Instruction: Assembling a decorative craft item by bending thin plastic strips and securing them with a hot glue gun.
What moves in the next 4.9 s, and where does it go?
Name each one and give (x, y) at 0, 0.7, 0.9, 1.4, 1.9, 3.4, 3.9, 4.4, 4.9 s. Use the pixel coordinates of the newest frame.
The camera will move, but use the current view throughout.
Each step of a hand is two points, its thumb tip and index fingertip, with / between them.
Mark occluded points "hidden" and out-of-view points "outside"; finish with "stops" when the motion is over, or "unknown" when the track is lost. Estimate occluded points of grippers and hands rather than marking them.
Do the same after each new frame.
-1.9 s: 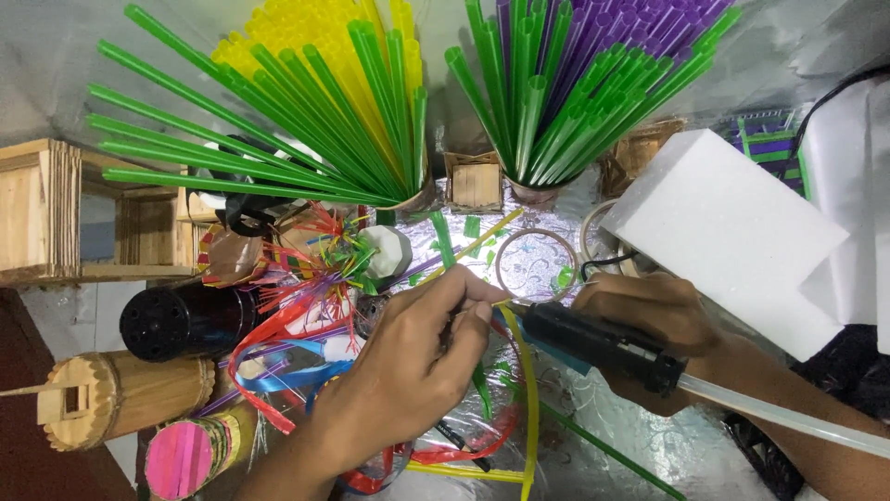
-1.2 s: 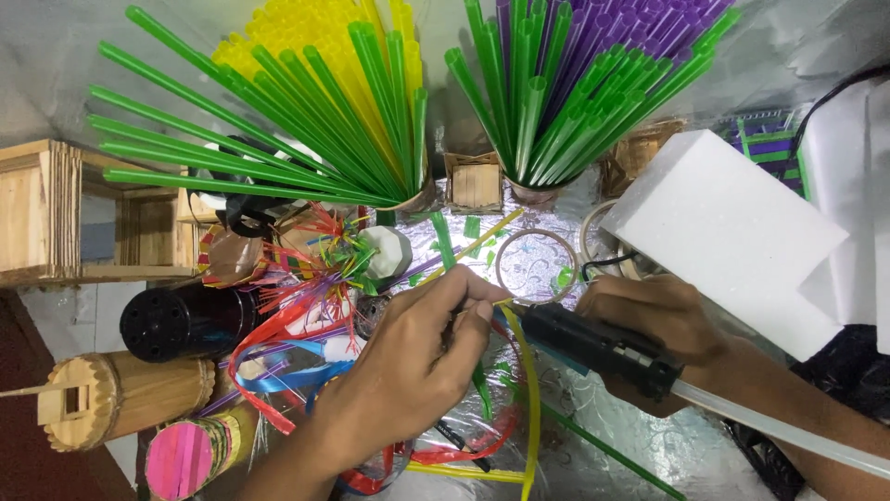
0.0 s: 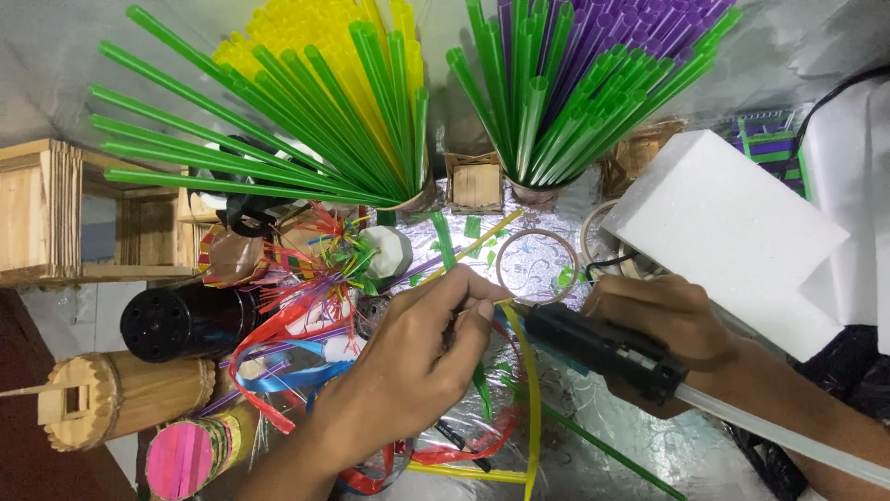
black hot glue gun: (601, 348) (603, 347) (602, 346) (605, 348) (626, 347) (493, 246) stops
yellow plastic strip on thin wire: (533, 383) (530, 382) (533, 382) (532, 382) (527, 366) (561, 394) (582, 407) (702, 367) (672, 247)
left hand: (482, 304)/(504, 307) (479, 306)/(502, 308) (481, 306)/(501, 311) (483, 306)/(504, 311) (457, 294)/(479, 294) (497, 307)/(515, 311) (514, 316)/(516, 304) (525, 319)/(521, 325) (533, 343)/(539, 342)
right hand: (586, 337)/(590, 335) (593, 329)/(581, 326) (592, 326)/(583, 323) (591, 335)/(582, 320) (593, 341)/(582, 316) (546, 339)/(534, 336) (552, 332)/(544, 334) (563, 315)/(561, 307) (566, 325)/(579, 324)

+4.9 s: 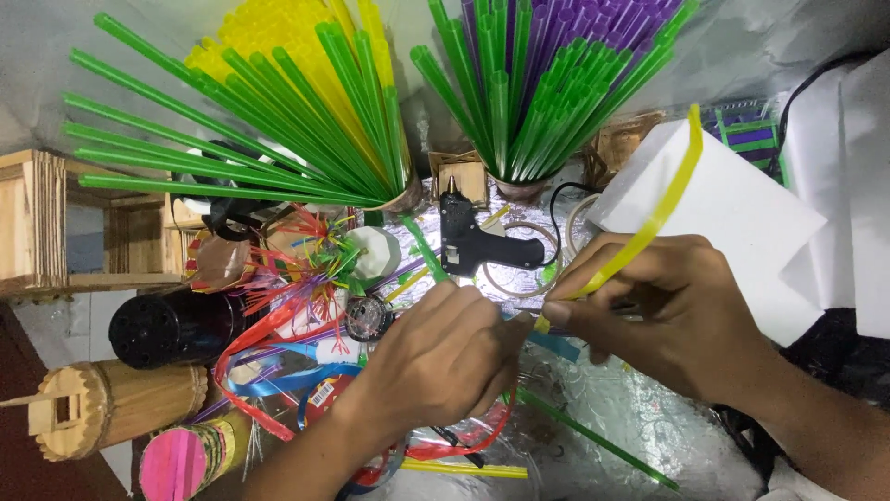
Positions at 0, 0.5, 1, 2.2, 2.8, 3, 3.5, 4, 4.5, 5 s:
yellow plastic strip on thin wire: (644, 237) (606, 241) (535, 255) (515, 309) (635, 285) (635, 241) (601, 269) (573, 248) (605, 249) (535, 301)
left hand: (513, 336)/(519, 335) (516, 347)/(530, 331) (501, 327)/(521, 324) (500, 306)/(508, 284) (510, 326)/(496, 350) (531, 344)/(521, 357) (514, 358)/(518, 357) (481, 318)/(518, 295) (486, 288)/(500, 261) (507, 296)/(522, 269)
right hand: (545, 316)/(557, 316) (543, 326)/(548, 330) (573, 289)/(558, 315) (541, 365)/(536, 359) (572, 324)/(556, 316) (569, 323)/(566, 306) (566, 353)/(550, 332) (548, 354)/(541, 319) (532, 309)/(549, 302) (551, 360)/(543, 346)

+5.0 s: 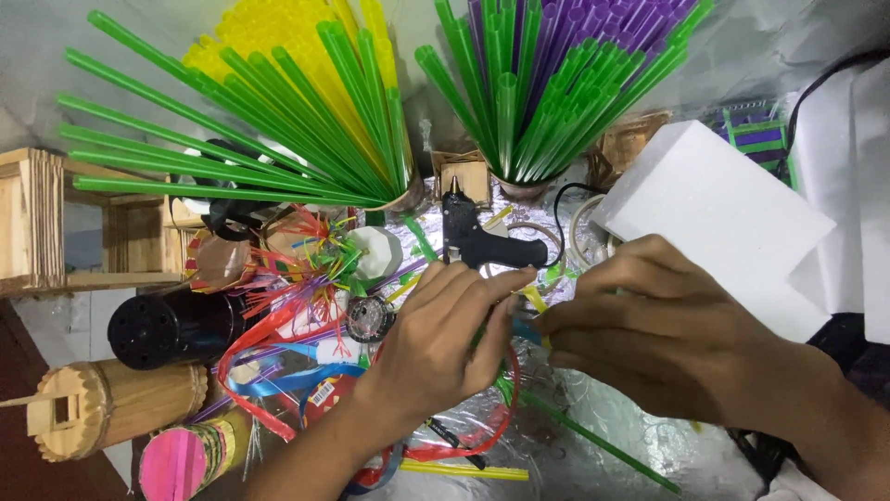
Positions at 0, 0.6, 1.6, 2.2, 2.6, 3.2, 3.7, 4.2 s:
yellow plastic strip on thin wire: (538, 305) (534, 229) (547, 228) (549, 222) (576, 199) (608, 174) (573, 208) (555, 233)
left hand: (509, 299)/(526, 272) (512, 313)/(515, 323) (538, 325)/(537, 323) (504, 434)/(526, 429) (606, 482)/(582, 472) (564, 387)/(561, 362) (529, 332)/(556, 318) (559, 348)/(561, 306)
right hand: (555, 365)/(547, 352) (580, 322)/(560, 311) (567, 320)/(561, 311) (576, 312)/(569, 306) (608, 293)/(593, 291) (621, 279)/(614, 280) (592, 311)/(592, 304) (592, 334)/(578, 332)

